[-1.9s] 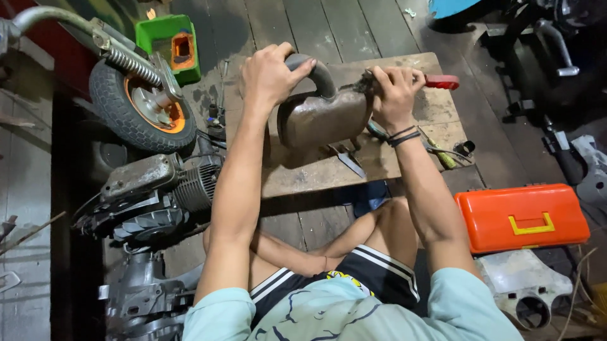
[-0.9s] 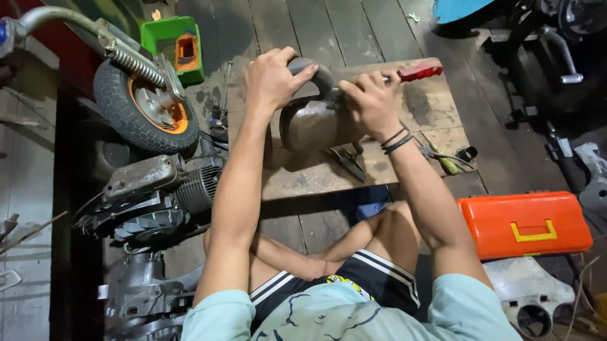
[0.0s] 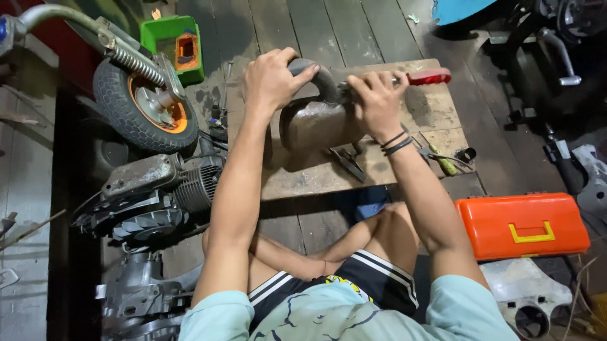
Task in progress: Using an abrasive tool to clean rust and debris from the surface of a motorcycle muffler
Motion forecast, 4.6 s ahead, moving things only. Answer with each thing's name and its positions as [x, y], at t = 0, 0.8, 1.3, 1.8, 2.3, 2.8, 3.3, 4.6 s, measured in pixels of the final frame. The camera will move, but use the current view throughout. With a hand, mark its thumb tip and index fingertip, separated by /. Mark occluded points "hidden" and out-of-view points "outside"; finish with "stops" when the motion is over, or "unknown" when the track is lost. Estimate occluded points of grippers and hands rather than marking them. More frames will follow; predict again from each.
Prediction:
red-handled wire brush: [395, 82] [393, 82] [413, 78] [412, 78] [396, 83] [405, 83] [423, 82] [408, 84]
right hand: [358, 93]/[348, 81] [358, 91]/[349, 78] [375, 83]/[366, 68] [377, 87]/[367, 71] [358, 94]/[347, 80] [373, 89]/[359, 73] [385, 87]/[376, 70] [369, 101]/[357, 75]

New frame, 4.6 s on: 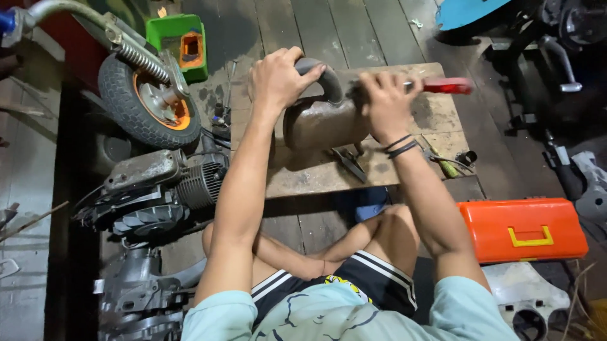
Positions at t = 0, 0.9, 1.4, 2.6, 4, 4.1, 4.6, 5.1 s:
red-handled wire brush: [412, 86] [400, 89] [416, 84] [417, 90] [424, 87] [416, 87] [402, 91] [408, 91]
right hand: [372, 103]/[362, 76] [362, 102]/[352, 81] [376, 93]/[363, 78] [377, 86]/[369, 76] [386, 87]/[377, 74] [376, 88]/[365, 76] [363, 93]/[355, 82] [368, 86]/[362, 78]

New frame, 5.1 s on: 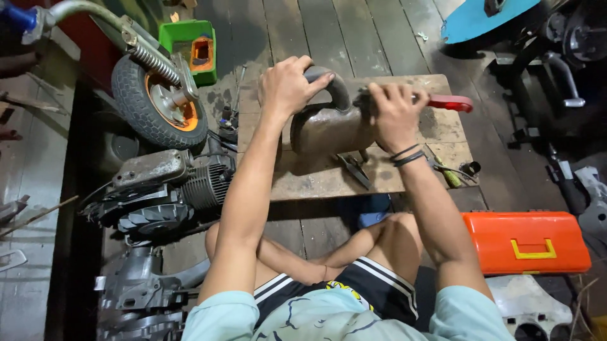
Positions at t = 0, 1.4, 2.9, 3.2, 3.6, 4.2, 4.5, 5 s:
red-handled wire brush: [414, 99] [437, 95] [423, 98] [412, 97] [413, 99] [430, 99] [434, 97] [410, 103]
right hand: [375, 94]/[370, 86] [401, 95]/[389, 82] [387, 96]/[378, 84] [386, 103]/[364, 89] [385, 106]/[370, 88] [386, 97]/[380, 86] [399, 93]/[390, 85] [371, 103]/[358, 97]

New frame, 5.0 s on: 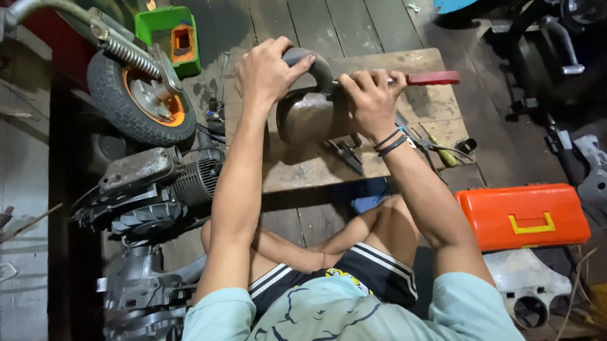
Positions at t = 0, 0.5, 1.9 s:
red-handled wire brush: [396, 81] [398, 75] [405, 111]
right hand: [356, 84]/[342, 79] [373, 88]/[349, 79] [421, 95]/[429, 83]

